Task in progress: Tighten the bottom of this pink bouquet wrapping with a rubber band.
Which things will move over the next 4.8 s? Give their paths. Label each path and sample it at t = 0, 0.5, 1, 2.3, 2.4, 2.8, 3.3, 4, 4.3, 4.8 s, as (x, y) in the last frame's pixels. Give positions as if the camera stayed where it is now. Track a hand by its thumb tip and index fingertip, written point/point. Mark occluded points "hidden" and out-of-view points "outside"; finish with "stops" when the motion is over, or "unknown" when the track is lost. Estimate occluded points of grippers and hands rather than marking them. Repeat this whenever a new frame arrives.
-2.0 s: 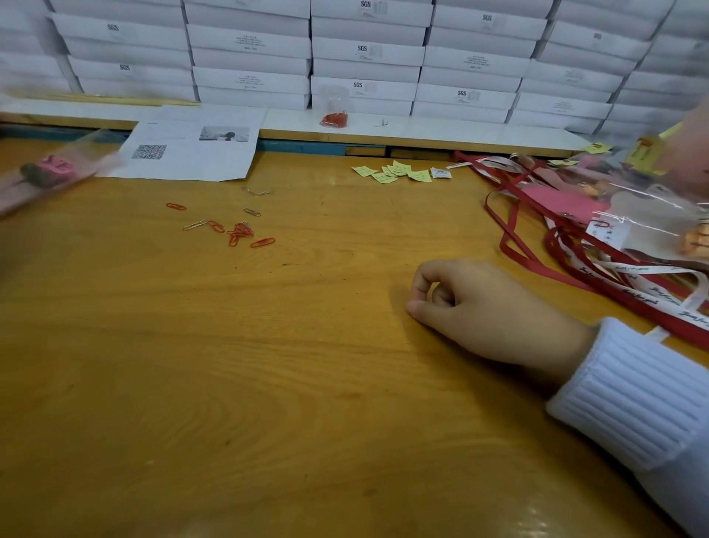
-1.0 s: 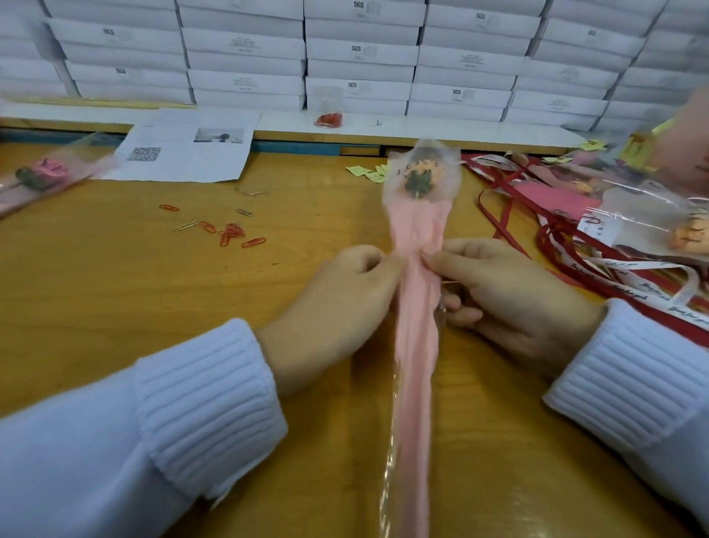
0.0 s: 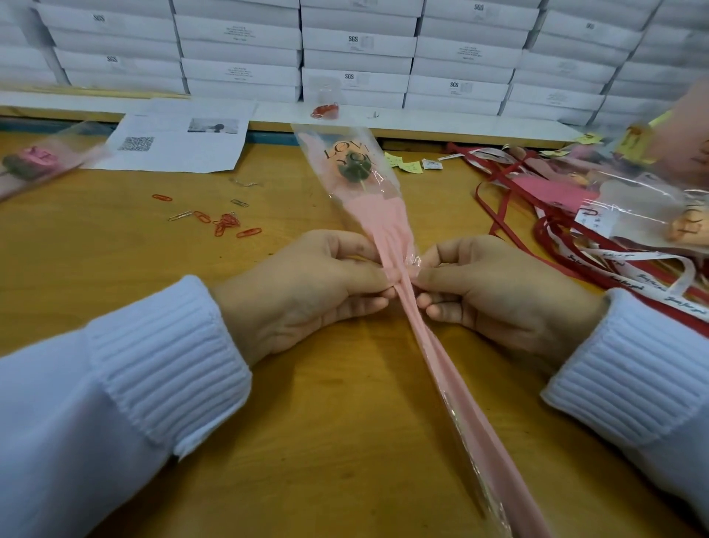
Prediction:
left hand: (403, 281)/(410, 270) (395, 286)/(394, 280) (389, 280)/(393, 285) (398, 282)/(410, 273) (399, 275)/(413, 271) (395, 277)/(404, 281) (404, 264)/(406, 273) (409, 268)/(403, 276) (404, 262)/(404, 276) (398, 267)/(395, 262)
right hand: (398, 278)/(403, 278) (403, 273)/(401, 285) (401, 268)/(406, 274) (391, 290)/(398, 289) (394, 288)/(398, 285) (384, 294)/(391, 296) (384, 287)/(389, 294) (385, 296)/(397, 297) (386, 285)/(392, 290) (385, 291)/(389, 295)

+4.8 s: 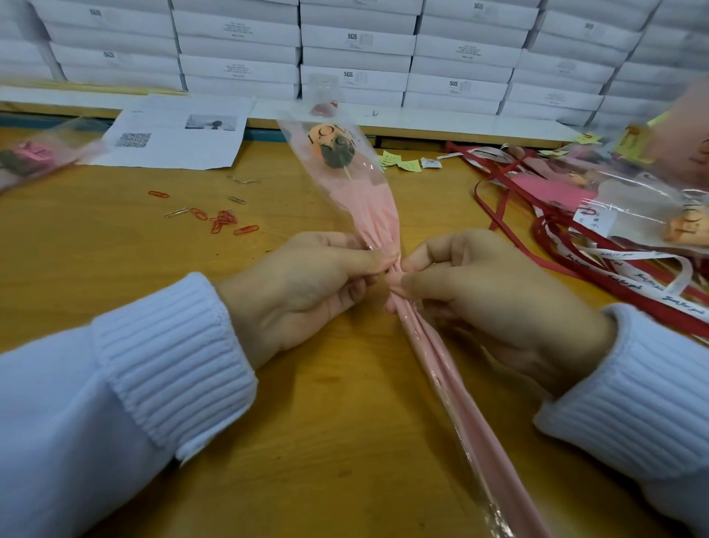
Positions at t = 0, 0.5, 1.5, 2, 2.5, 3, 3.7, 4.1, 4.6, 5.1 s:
peach rose bouquet in pink wrapping: (395, 275) (395, 276) (388, 273) (390, 268) (397, 263) (402, 250) (395, 260) (394, 259) (401, 262) (396, 278)
left hand: (396, 264)/(393, 260) (377, 245)/(387, 255) (391, 259)/(390, 273) (392, 254)/(394, 266) (407, 252)/(410, 262) (399, 236)/(417, 244) (402, 252)/(414, 264) (401, 250)/(415, 261) (413, 245)/(400, 270) (396, 261)/(392, 290)
right hand: (383, 288)/(387, 293) (383, 286)/(387, 288) (387, 276)/(380, 288) (395, 269)/(384, 289) (403, 271)/(390, 282) (405, 258)/(403, 259) (396, 267)/(373, 285) (386, 273)/(376, 295) (396, 269)/(388, 285) (382, 286)/(387, 305)

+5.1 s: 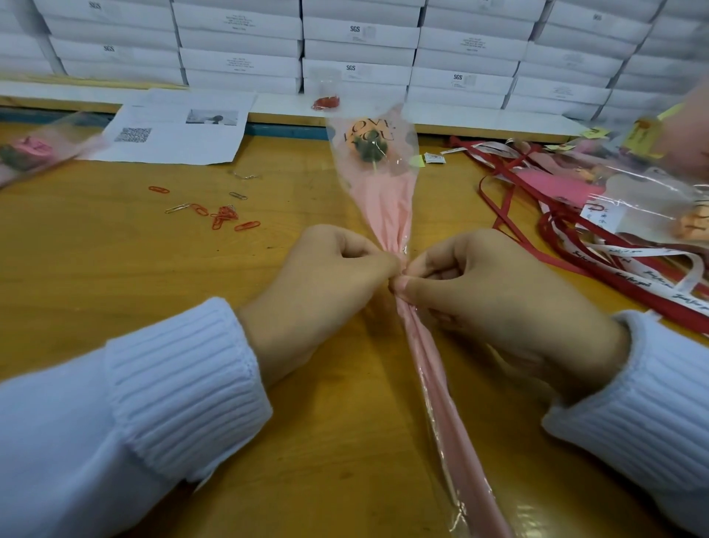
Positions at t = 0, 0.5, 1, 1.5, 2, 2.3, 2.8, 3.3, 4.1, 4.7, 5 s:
peach rose bouquet in pink wrapping: (400, 275) (393, 262) (389, 260) (394, 262) (413, 258) (413, 257) (408, 258) (410, 260) (410, 259) (407, 261) (396, 261)
metallic twist tie: (244, 176) (244, 176) (244, 176) (244, 176) (244, 176) (244, 176) (257, 181) (294, 198) (401, 248) (421, 247) (411, 246)
left hand: (400, 258)/(396, 287) (400, 239)/(391, 276) (408, 237)/(408, 255) (413, 242)/(410, 262) (388, 224)/(388, 244) (245, 174)/(238, 166) (263, 185)/(254, 171) (244, 131)/(255, 123) (416, 242)/(401, 235) (406, 262)/(394, 249) (399, 260)/(403, 263)
right hand: (385, 283)/(391, 303) (380, 266)/(379, 285) (368, 268)/(372, 285) (387, 273)/(384, 290) (402, 263)/(403, 273) (402, 266)/(402, 276) (401, 268)/(399, 280) (400, 266)/(397, 275) (404, 266)/(399, 277) (397, 266)/(397, 275) (385, 269)/(384, 275)

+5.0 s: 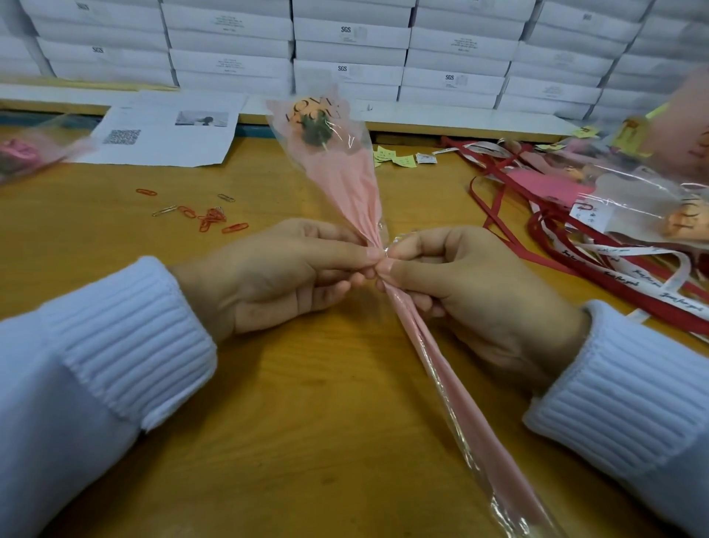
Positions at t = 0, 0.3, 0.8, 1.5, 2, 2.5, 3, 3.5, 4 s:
left hand: (383, 262)/(388, 265) (385, 256)/(387, 268) (379, 265)/(382, 268) (382, 270)/(393, 273) (384, 267)/(408, 254) (395, 267)/(412, 260) (387, 260)/(399, 252) (385, 265)/(401, 258) (382, 241)/(394, 251)
right hand: (371, 271)/(370, 277) (369, 274)/(367, 277) (370, 262)/(394, 242) (386, 245)/(383, 256) (396, 251)/(386, 262) (378, 260)/(380, 278) (391, 264)/(381, 243) (371, 249)/(363, 249) (371, 258)/(358, 244)

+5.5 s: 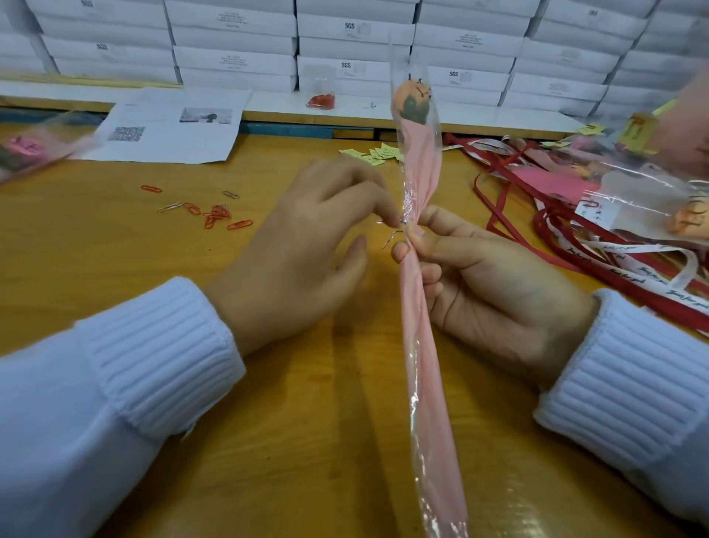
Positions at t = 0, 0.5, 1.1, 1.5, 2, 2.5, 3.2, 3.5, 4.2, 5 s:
peach rose bouquet in pink wrapping: (410, 235) (405, 238) (405, 235) (401, 236) (389, 250) (407, 235) (394, 241) (389, 245) (406, 233) (397, 236)
metallic twist tie: (394, 232) (394, 235) (399, 229) (391, 225) (379, 248) (391, 228) (385, 239) (382, 244) (399, 226) (395, 231)
left hand: (368, 234)/(387, 220) (383, 222)/(372, 227) (385, 219)/(374, 223) (389, 224)/(397, 235) (370, 238)/(389, 255) (400, 241)/(398, 220) (389, 256)/(393, 262) (376, 248)/(386, 258) (397, 228)/(404, 219) (388, 237)/(402, 243)
right hand: (405, 233)/(387, 206) (402, 236)/(380, 211) (410, 233)/(384, 210) (395, 238)/(382, 219) (385, 256)/(374, 234) (407, 232)/(395, 210) (393, 244)/(374, 225) (385, 252)/(370, 228) (405, 235)/(397, 219) (395, 244)/(384, 218)

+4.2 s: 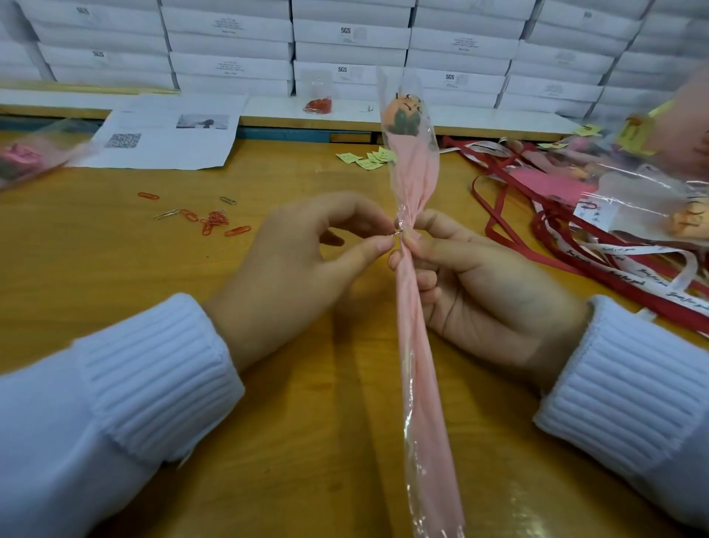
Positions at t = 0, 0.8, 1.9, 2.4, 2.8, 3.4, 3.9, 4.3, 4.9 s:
peach rose bouquet in pink wrapping: (404, 238) (396, 241) (398, 244) (397, 247) (400, 258) (400, 253) (411, 266) (405, 266) (388, 266)
metallic twist tie: (398, 232) (394, 236) (397, 238) (396, 243) (397, 253) (400, 247) (396, 251) (392, 255) (388, 259)
left hand: (396, 234)/(402, 224) (387, 243)/(401, 249) (401, 277)/(431, 292) (411, 276)/(422, 296) (415, 283)/(418, 304) (422, 272)/(416, 297) (414, 313)/(410, 340) (424, 275)/(413, 308) (403, 264)/(390, 301)
right hand: (403, 241)/(395, 224) (394, 250)/(382, 224) (400, 260)/(393, 243) (397, 247)/(378, 258) (388, 259)/(385, 269) (393, 242)/(380, 255) (395, 262)/(404, 271) (392, 254)/(398, 271) (485, 241)/(503, 250)

